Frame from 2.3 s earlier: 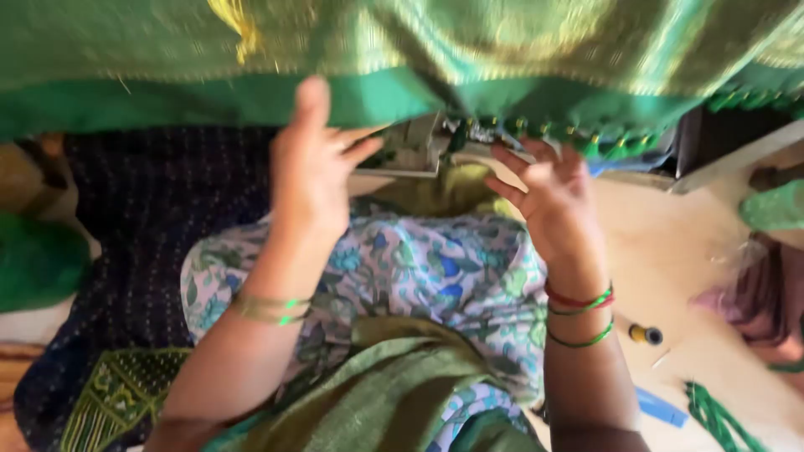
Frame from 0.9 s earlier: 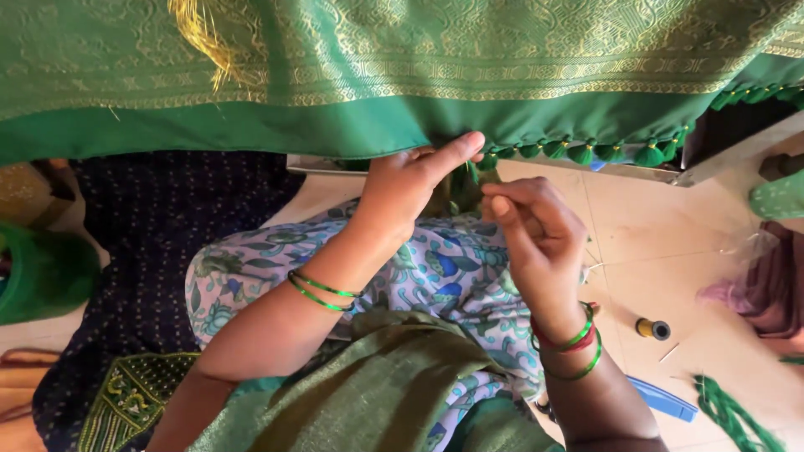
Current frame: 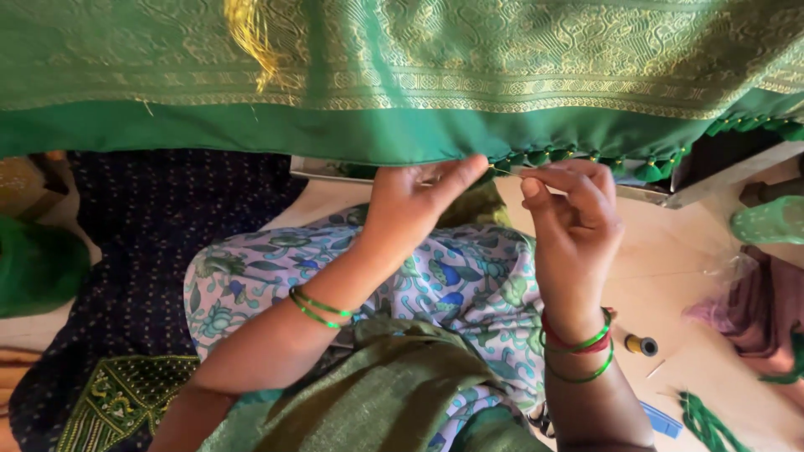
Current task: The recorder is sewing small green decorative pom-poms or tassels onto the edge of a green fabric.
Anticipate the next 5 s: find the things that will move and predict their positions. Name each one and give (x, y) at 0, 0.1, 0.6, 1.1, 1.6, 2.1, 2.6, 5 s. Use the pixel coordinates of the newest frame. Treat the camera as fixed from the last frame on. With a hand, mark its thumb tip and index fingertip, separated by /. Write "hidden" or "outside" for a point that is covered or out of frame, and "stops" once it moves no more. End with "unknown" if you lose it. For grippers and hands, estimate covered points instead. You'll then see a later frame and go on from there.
green silk saree with gold border: (402, 78) (399, 81) (402, 69) (403, 70) (413, 73) (470, 103) (478, 110) (319, 125)
shallow white tray of green clippings: (333, 169) (333, 169) (333, 169) (333, 169) (333, 169) (333, 169) (333, 169) (361, 147)
needle with green silk thread bunch: hidden hidden hidden hidden hidden (455, 170) (462, 173) (446, 143)
short gold tying thread: (505, 171) (501, 172) (479, 171) (474, 170) (477, 186) (455, 175) (450, 160) (462, 136)
left hand: (475, 164)/(473, 156) (481, 179)/(473, 169) (449, 173)/(463, 154) (462, 158)/(454, 164) (457, 174)/(458, 174) (449, 180)/(451, 174) (447, 178)/(445, 171) (368, 202)/(367, 187)
right hand: (527, 185)/(530, 176) (526, 185)/(533, 176) (515, 185)/(521, 176) (504, 171)/(514, 180) (503, 206)/(501, 205) (470, 223)/(461, 210) (545, 251)/(541, 238) unknown

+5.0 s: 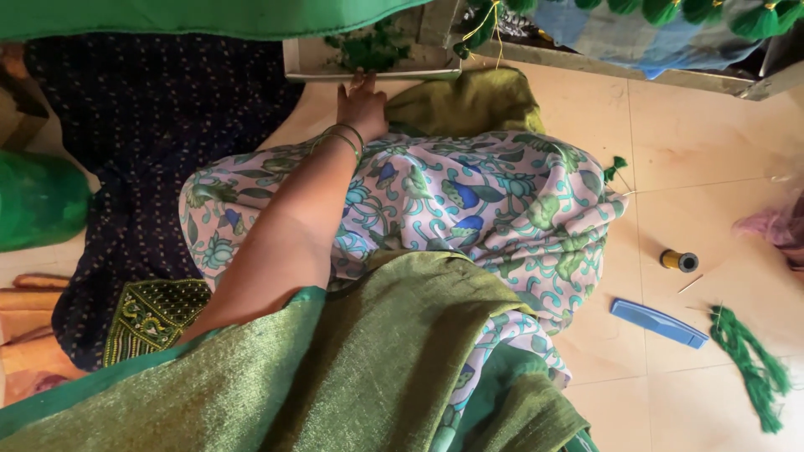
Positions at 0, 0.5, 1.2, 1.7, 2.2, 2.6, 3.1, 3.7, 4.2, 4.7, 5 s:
large black-handled scissors: hidden hidden (646, 209) (625, 210) (622, 225) (597, 211) (592, 190) (653, 158) (651, 136) (572, 96) (567, 100)
shallow white tray of green clippings: (371, 50) (383, 89) (312, 107) stops
needle with green silk thread bunch: (476, 33) (476, 33) (428, 41) (424, 46) (414, 58) (414, 58) (414, 58) (409, 56) (415, 97) (431, 94) (433, 94)
short gold tying thread: (495, 31) (495, 31) (457, 18) (462, 23) (463, 63) (461, 55) hidden hidden hidden hidden hidden
left hand: (382, 121)/(380, 103) (391, 147)/(384, 139) (407, 4)/(420, 12) (425, 39)/(434, 42) (443, 89)/(437, 90) (426, 67)/(426, 65) (403, 55)/(399, 53) (405, 41)/(409, 14) (449, 61)/(464, 58) (445, 75)/(462, 76) (445, 74)/(461, 73)

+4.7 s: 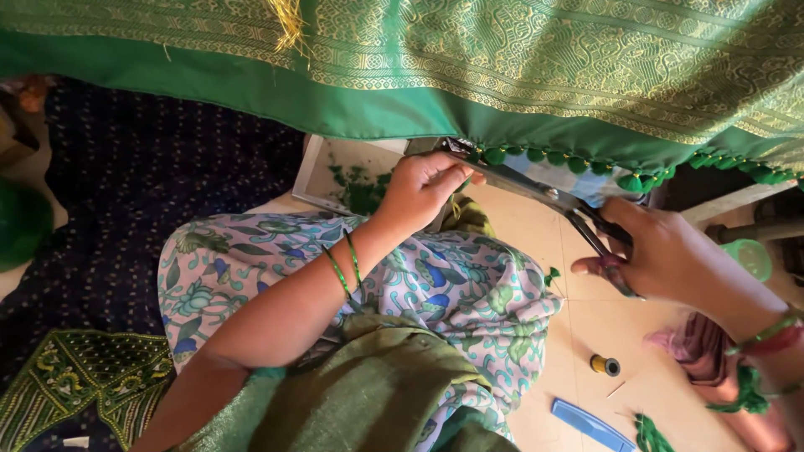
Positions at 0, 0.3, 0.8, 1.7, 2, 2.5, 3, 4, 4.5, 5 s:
green silk saree with gold border: (402, 68) (402, 68) (402, 68) (402, 68) (432, 81) (441, 85) (461, 96) (443, 85) (459, 80) (470, 84)
large black-handled scissors: (559, 201) (555, 202) (544, 224) (493, 322) (477, 352) (477, 352) (477, 352) (552, 358) (582, 244) (590, 246)
needle with green silk thread bunch: (462, 183) (463, 184) (460, 197) (442, 202) (505, 219) (509, 239) (522, 282) (554, 290) stops
left hand: (464, 172)/(475, 175) (464, 171)/(474, 173) (453, 192)/(457, 196) (416, 179)/(421, 175) (499, 142)/(498, 121) (502, 153)/(504, 160) (518, 156)/(513, 156) (499, 141)/(501, 136) (503, 146)/(496, 159) (502, 148)/(493, 160)
right hand: (573, 268)/(611, 230) (567, 266)/(601, 226) (564, 274)/(583, 253) (471, 238)/(465, 236) (501, 225)/(507, 225) (520, 230)/(527, 228) (533, 298)/(523, 290) (553, 372)/(549, 370) (587, 314)/(602, 303) (587, 312)/(610, 300)

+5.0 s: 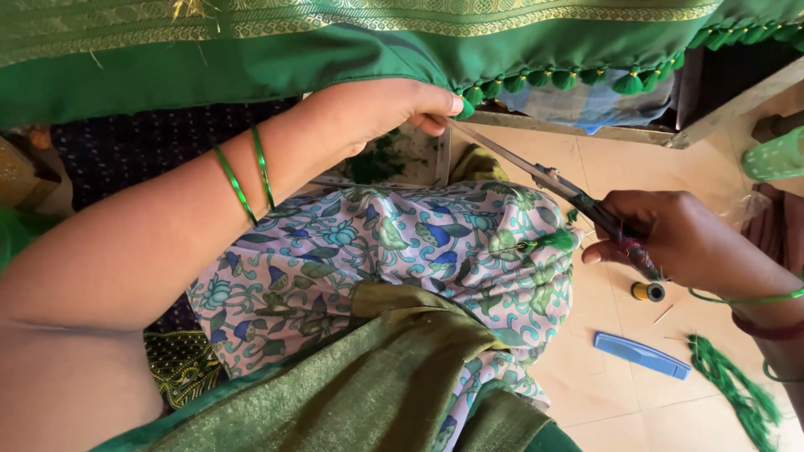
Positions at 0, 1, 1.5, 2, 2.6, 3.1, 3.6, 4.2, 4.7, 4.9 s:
green silk saree with gold border: (402, 38) (425, 37) (401, 73) (360, 82) (360, 82) (360, 82) (418, 54) (344, 49) (346, 53) (362, 52)
large black-handled scissors: (568, 192) (572, 193) (492, 330) (503, 340) stops
needle with green silk thread bunch: (553, 242) (553, 242) (553, 242) (560, 244) (501, 209) (477, 228) (487, 230) (436, 179) stops
left hand: (455, 102)/(452, 117) (457, 98)/(452, 111) (457, 95)/(456, 76) (430, 177)/(437, 170) (468, 234)/(448, 232) (482, 255)/(478, 226) (434, 126)/(426, 98) (414, 147)/(417, 132) (428, 150)/(430, 137) (429, 144)/(434, 126)
right hand: (587, 262)/(611, 243) (589, 260)/(613, 248) (515, 356)/(504, 330) (514, 268)/(497, 249) (540, 195)/(550, 196) (488, 223)/(497, 214) (494, 213)/(496, 204) (445, 156)/(438, 155) (452, 160)/(440, 157) (463, 170)/(457, 166)

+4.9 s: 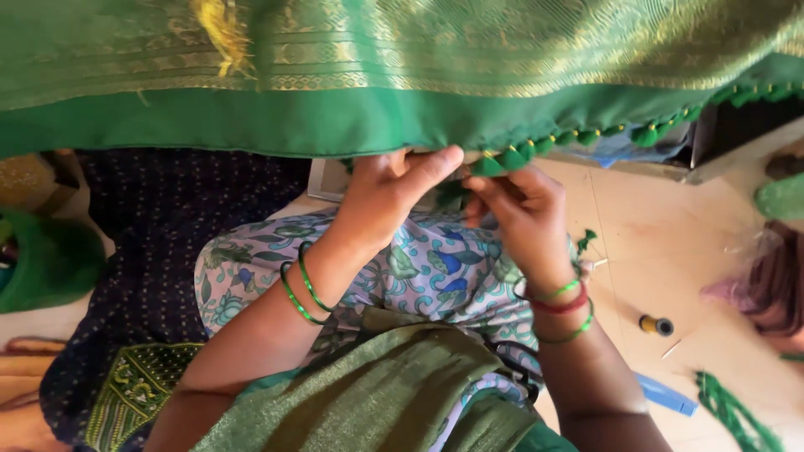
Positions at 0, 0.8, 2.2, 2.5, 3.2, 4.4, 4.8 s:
green silk saree with gold border: (402, 73) (426, 115) (458, 82) (470, 84) (514, 90) (363, 52) (367, 53)
large black-handled scissors: (505, 362) (505, 362) hidden (624, 189) (457, 313) (456, 325) (456, 325)
needle with green silk thread bunch: (452, 192) (508, 274) (508, 274) (508, 274) (508, 274) (461, 192) (469, 182)
left hand: (453, 159)/(458, 142) (477, 114)/(474, 112) (457, 120)/(458, 128) (462, 119)/(462, 129) (426, 80)/(429, 90) (445, 160)/(456, 156) (453, 154)/(462, 158)
right hand: (481, 185)/(476, 181) (586, 291)/(584, 283) unknown

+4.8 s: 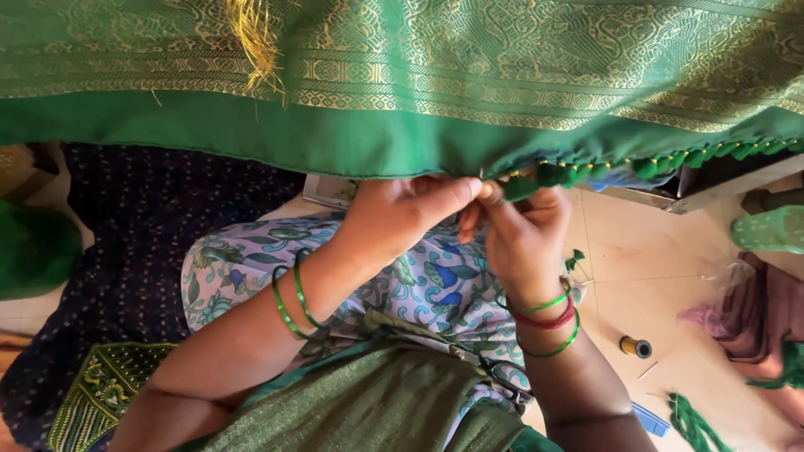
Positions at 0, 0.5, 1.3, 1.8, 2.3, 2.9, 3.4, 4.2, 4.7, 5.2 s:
green silk saree with gold border: (402, 85) (400, 66) (399, 70) (413, 63) (401, 70) (400, 73) (393, 66) (541, 143) (485, 150) (338, 108)
needle with green silk thread bunch: (475, 203) (479, 203) (495, 184) (495, 179) (512, 147) (518, 177) (463, 174) (487, 169) (460, 163) (437, 147)
left hand: (472, 185)/(480, 188) (473, 174)/(484, 163) (490, 157)/(511, 178) (489, 150)/(512, 157) (493, 137)/(498, 131) (472, 182)/(486, 170) (459, 165)/(475, 175) (483, 149)/(483, 151) (462, 143)/(455, 142) (436, 126)/(430, 120)
right hand: (484, 187)/(481, 192) (522, 207)/(533, 217) (553, 144)/(572, 148) (569, 124)/(569, 125) (613, 97)/(625, 111) (660, 153)/(631, 164) (522, 192)/(495, 187) (488, 189)/(476, 192) (576, 313)/(580, 302) (574, 331)/(587, 326)

